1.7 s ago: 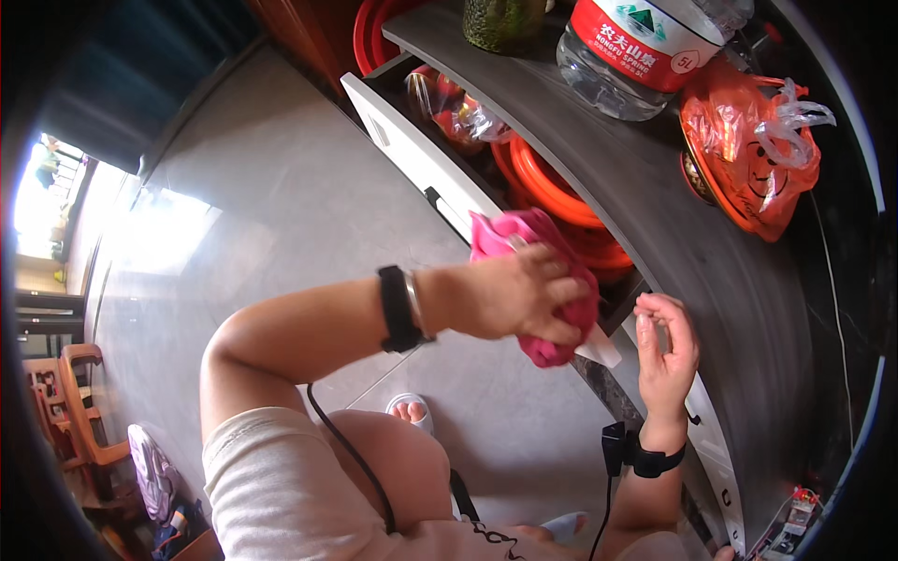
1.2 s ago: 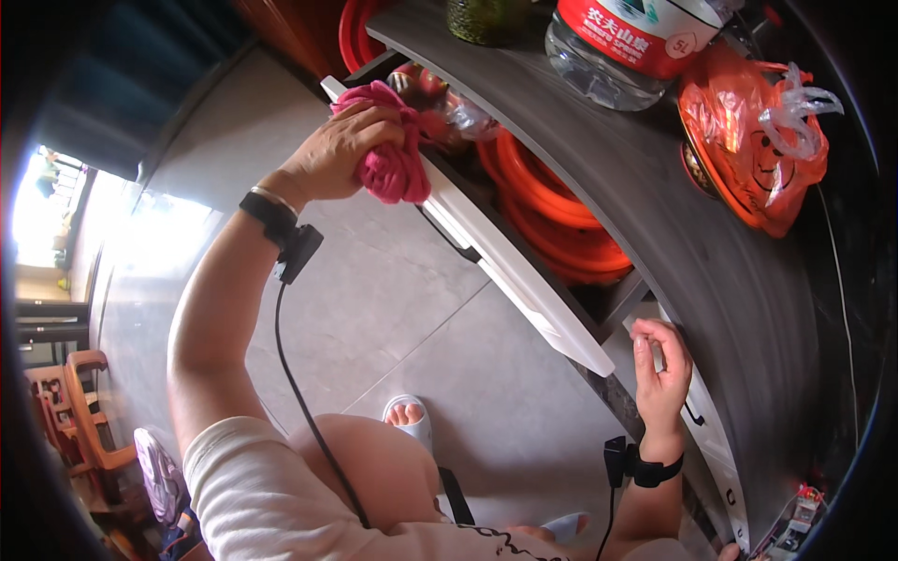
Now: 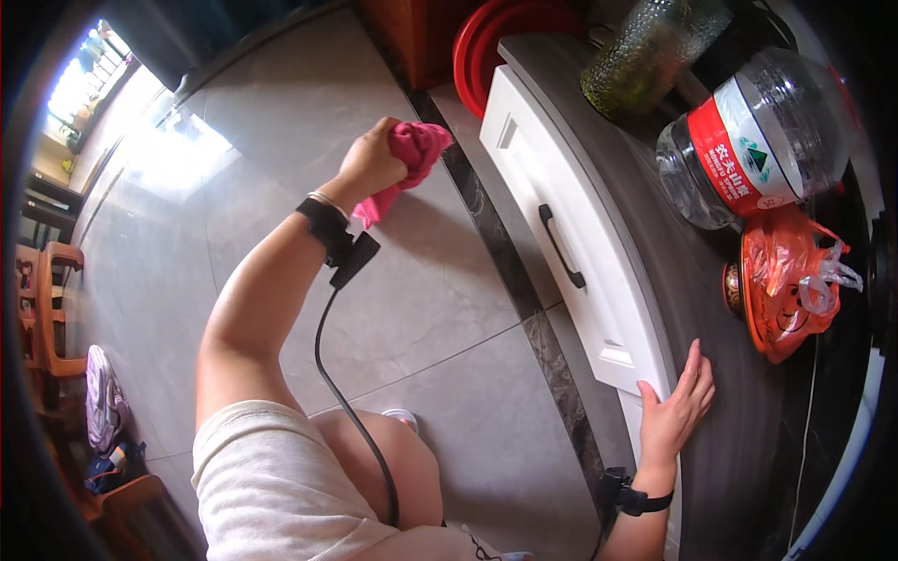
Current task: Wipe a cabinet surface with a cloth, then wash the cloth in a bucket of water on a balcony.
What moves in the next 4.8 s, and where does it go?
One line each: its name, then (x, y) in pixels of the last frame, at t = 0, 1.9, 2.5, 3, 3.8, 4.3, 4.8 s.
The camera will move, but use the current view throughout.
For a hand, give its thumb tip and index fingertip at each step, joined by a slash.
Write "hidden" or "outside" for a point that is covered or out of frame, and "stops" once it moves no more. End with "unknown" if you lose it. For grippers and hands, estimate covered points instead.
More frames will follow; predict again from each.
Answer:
pink cloth: (410, 157) (570, 256) (594, 358) (603, 308) (579, 338) (563, 359) (489, 197)
white drawer with black handle: (565, 241) (581, 232) stops
left hand: (400, 164)/(401, 128) (608, 297)/(617, 248) (586, 372)/(604, 349) (612, 331)/(617, 294) (581, 374)/(593, 344) (552, 410)/(572, 409) (498, 226)/(511, 202)
right hand: (647, 385)/(703, 342) (672, 375)/(703, 323) (673, 374)/(701, 321) unknown

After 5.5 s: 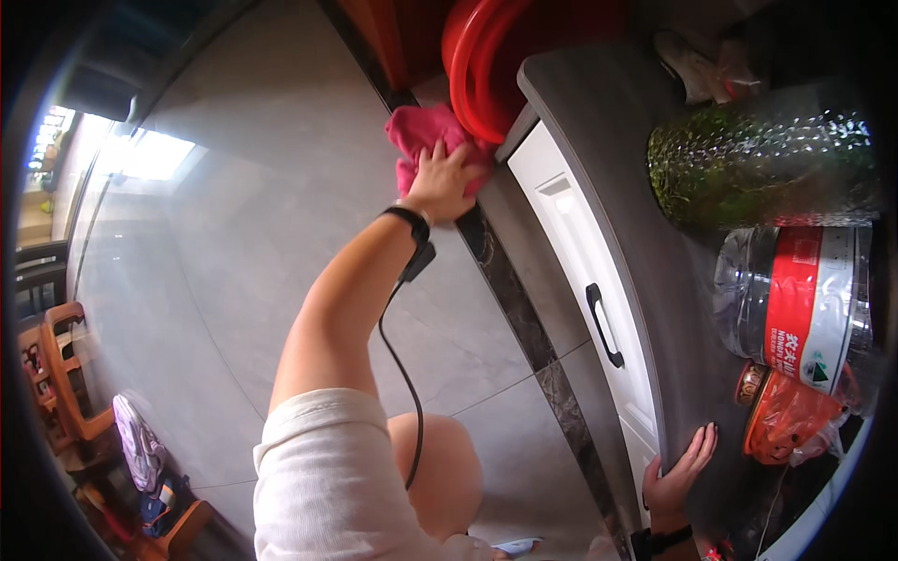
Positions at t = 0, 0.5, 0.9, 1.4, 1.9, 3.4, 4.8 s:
pink cloth: (428, 144) (411, 299) (393, 112) (374, 196) (467, 408) outside outside
left hand: (468, 197)/(482, 169) (414, 304)/(427, 289) (434, 130)/(433, 97) (395, 233)/(385, 192) (455, 445)/(482, 421) outside outside
right hand: (665, 459)/(706, 428) (666, 457)/(704, 424) (669, 462)/(705, 428) (671, 452)/(708, 423) (624, 494)/(662, 482) outside outside

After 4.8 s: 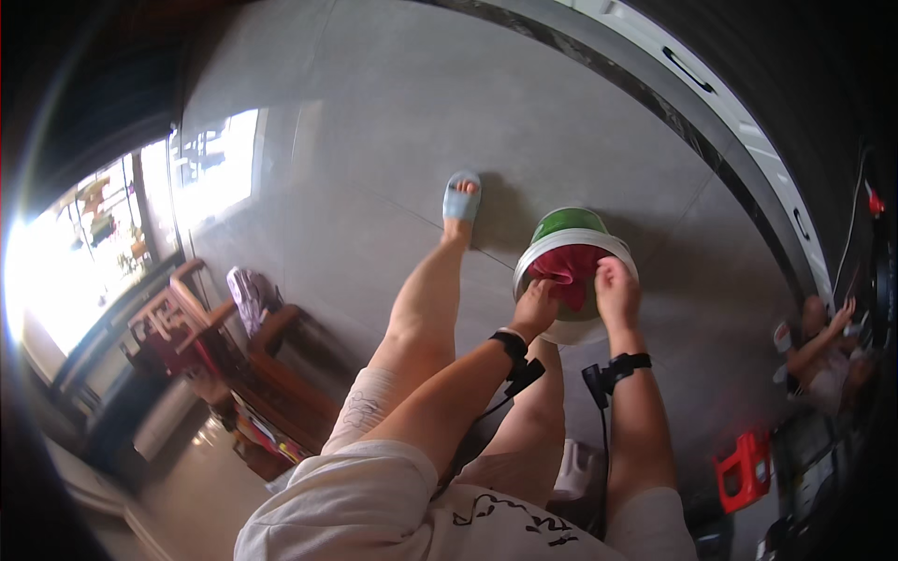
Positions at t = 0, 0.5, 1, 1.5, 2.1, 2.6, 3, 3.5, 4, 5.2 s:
pink cloth: (568, 271) (557, 301) stops
green and white plastic bucket: (574, 269) (609, 273) (596, 263) (622, 255) (333, 146) (228, 138) (170, 166) (152, 178) (142, 181) (143, 226)
left hand: (557, 301)/(560, 283) (520, 317)/(525, 302) (346, 414)/(346, 402) (407, 511)/(412, 509) (256, 419)/(257, 414) (266, 403)/(272, 402) (166, 329)/(168, 326) (146, 300)/(150, 299) (126, 264)/(127, 262) (155, 296)/(157, 296)
right hand: (607, 268)/(610, 259) (655, 281)/(662, 276) (628, 278)/(627, 295) (637, 256)/(639, 264) (286, 155)/(299, 161) (203, 125)/(208, 126) (148, 154)/(148, 156) (137, 170)/(137, 174) (130, 177)/(132, 178) (138, 227)/(138, 226)

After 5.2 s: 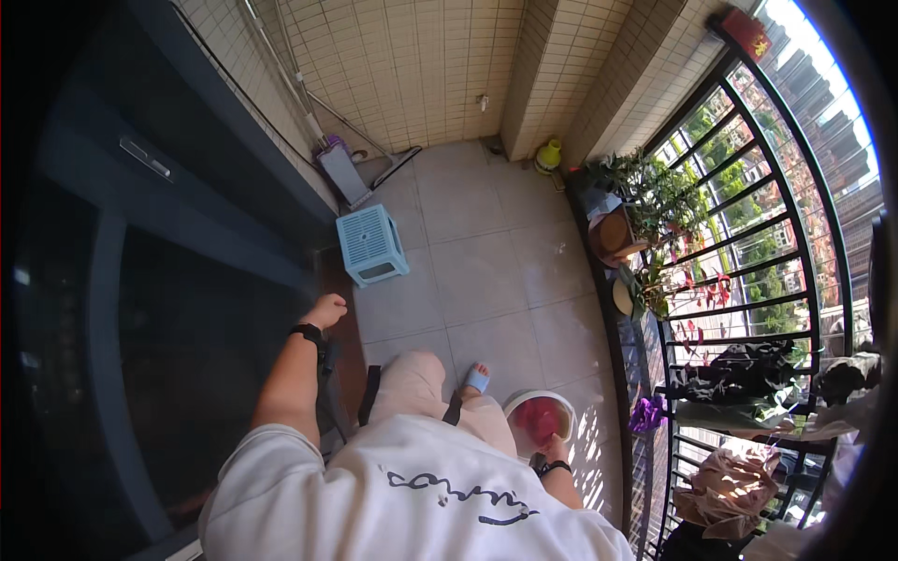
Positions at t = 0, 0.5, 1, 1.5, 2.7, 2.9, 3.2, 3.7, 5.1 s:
pink cloth: (539, 419) (539, 419) (539, 419) (539, 419) (491, 170) (484, 176) (488, 184) (483, 190) (481, 181)
green and white plastic bucket: (540, 424) (537, 264) (487, 196) (478, 191) stops
left hand: (343, 310)/(342, 304) (380, 199)/(379, 198) (446, 161)/(446, 162) (462, 173)/(463, 175) (485, 174)/(494, 176) (488, 168)/(495, 168) (492, 182)/(494, 184) (490, 173)/(485, 181) (492, 165)/(497, 166)
right hand: (554, 431)/(549, 436) (547, 261)/(545, 268) (491, 194)/(491, 199) (501, 194)/(504, 192) (509, 161)/(512, 160) (503, 180)/(497, 179) (504, 179)/(494, 178) (493, 187)/(497, 193) (485, 193)/(494, 196)

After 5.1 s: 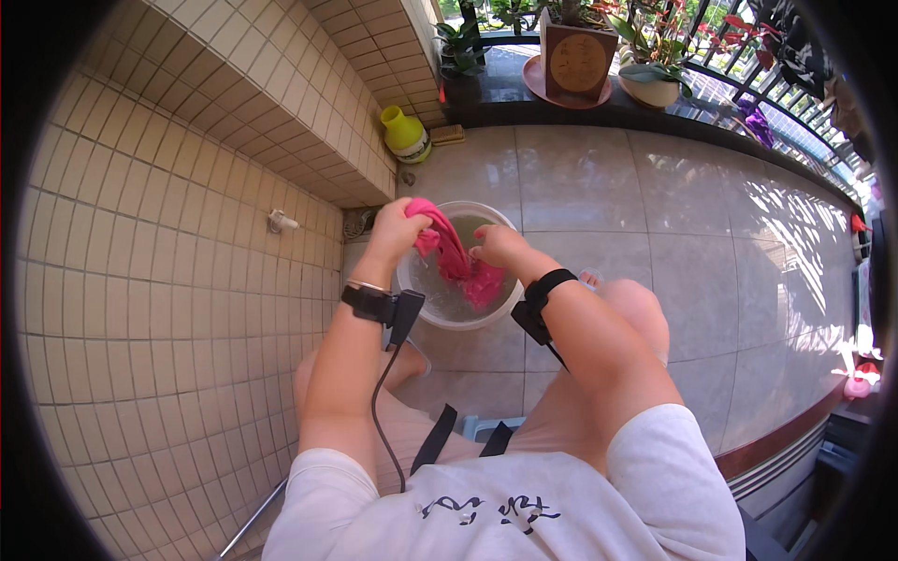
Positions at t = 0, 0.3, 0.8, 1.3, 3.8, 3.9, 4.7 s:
pink cloth: (452, 255) (468, 274) (412, 190) (437, 239) (445, 237) (443, 229) (409, 248)
left hand: (431, 222)/(433, 212) (454, 285)/(457, 283) (369, 166)/(384, 147) (406, 250)/(414, 236) (424, 233)/(441, 221) (419, 227)/(435, 216) (388, 224)/(415, 214)
right hand: (475, 254)/(479, 237) (492, 260)/(497, 238) (440, 258)/(435, 239) (446, 218)/(446, 208) (441, 275)/(436, 224) (440, 271)/(436, 222) (424, 253)/(421, 219)

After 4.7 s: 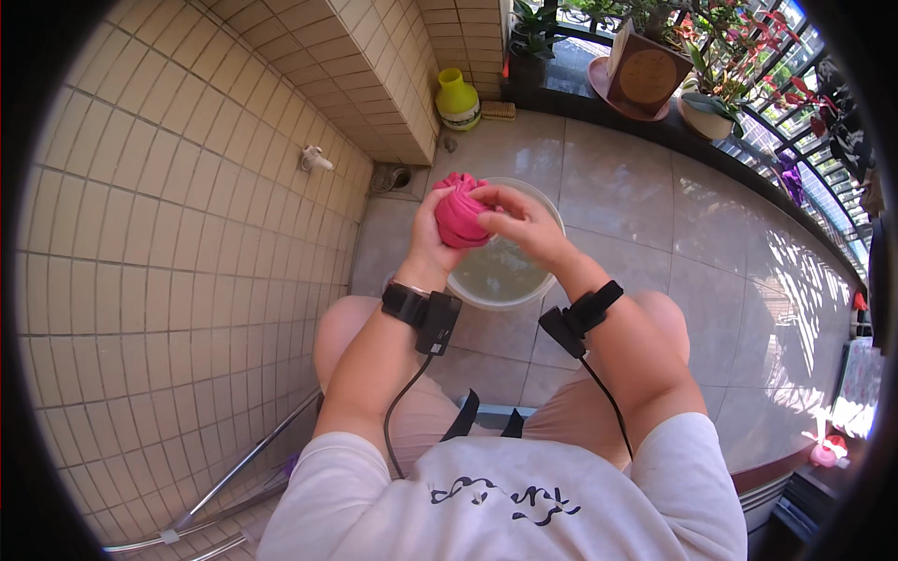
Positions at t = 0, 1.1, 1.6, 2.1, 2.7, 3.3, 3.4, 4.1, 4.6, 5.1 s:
pink cloth: (462, 215) (517, 241) (496, 226) (501, 231) (512, 250) (526, 285) (526, 291) (412, 178) (362, 181) (320, 186)
left hand: (442, 184)/(471, 181) (508, 260)/(500, 233) (490, 219)/(491, 194) (479, 189)/(488, 197) (506, 230)/(496, 229) (527, 278)/(523, 274) (525, 286)/(520, 280) (390, 156)/(380, 162) (319, 149)/(316, 156) (276, 158)/(281, 168)
right hand: (483, 223)/(483, 188) (498, 205)/(508, 213) (518, 182)/(509, 185) (506, 194)/(503, 195) (505, 222)/(500, 224) (489, 233)/(486, 249) (490, 247)/(488, 262) (557, 225)/(579, 227) (550, 284)/(552, 276) (535, 259)/(544, 273)

